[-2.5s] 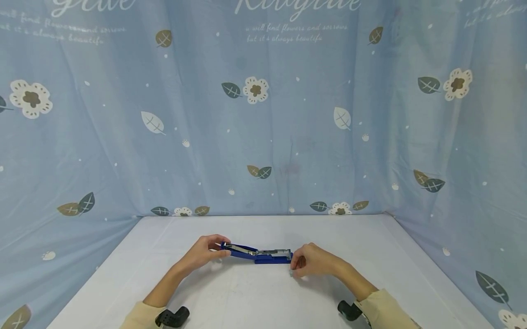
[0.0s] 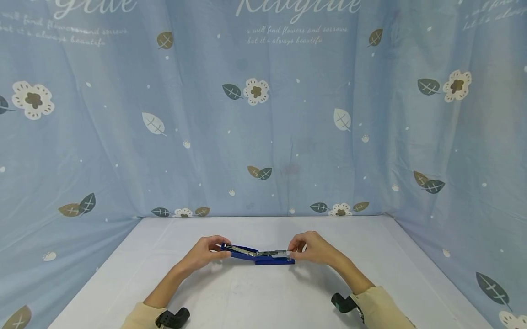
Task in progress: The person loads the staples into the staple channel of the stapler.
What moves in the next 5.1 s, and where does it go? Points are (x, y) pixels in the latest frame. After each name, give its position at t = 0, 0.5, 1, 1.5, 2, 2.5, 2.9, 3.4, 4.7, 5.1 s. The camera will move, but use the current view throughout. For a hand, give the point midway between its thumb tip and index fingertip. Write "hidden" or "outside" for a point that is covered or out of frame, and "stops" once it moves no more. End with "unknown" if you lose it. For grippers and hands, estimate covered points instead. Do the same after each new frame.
small strip of silver staples: (289, 253) (288, 250) (285, 248) (284, 248) (281, 248) (279, 250) (277, 252) stops
right hand: (289, 257) (287, 254) (284, 251) (281, 250) (279, 251) (277, 252) (275, 255) stops

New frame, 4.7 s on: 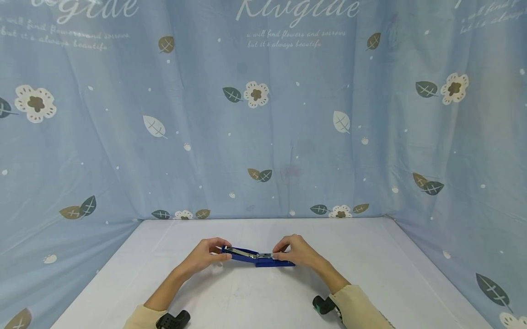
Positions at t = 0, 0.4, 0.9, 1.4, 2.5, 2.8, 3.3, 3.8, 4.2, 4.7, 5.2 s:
left hand: (227, 254) (227, 255) (228, 255) (227, 255) (227, 254) (228, 254) (229, 251) (237, 241) (243, 239) (253, 237) (260, 237)
right hand: (272, 258) (272, 258) (272, 258) (273, 258) (288, 259) stops

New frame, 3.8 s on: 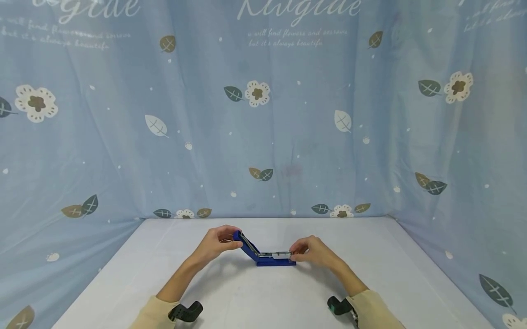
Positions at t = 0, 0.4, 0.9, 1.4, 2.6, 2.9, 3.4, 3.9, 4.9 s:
blue stapler: (261, 259) (263, 258) (264, 259) (267, 258) (278, 257) stops
left hand: (237, 241) (244, 238) (254, 236) (261, 237) (284, 250) (283, 252) (281, 253) (275, 254) (274, 254)

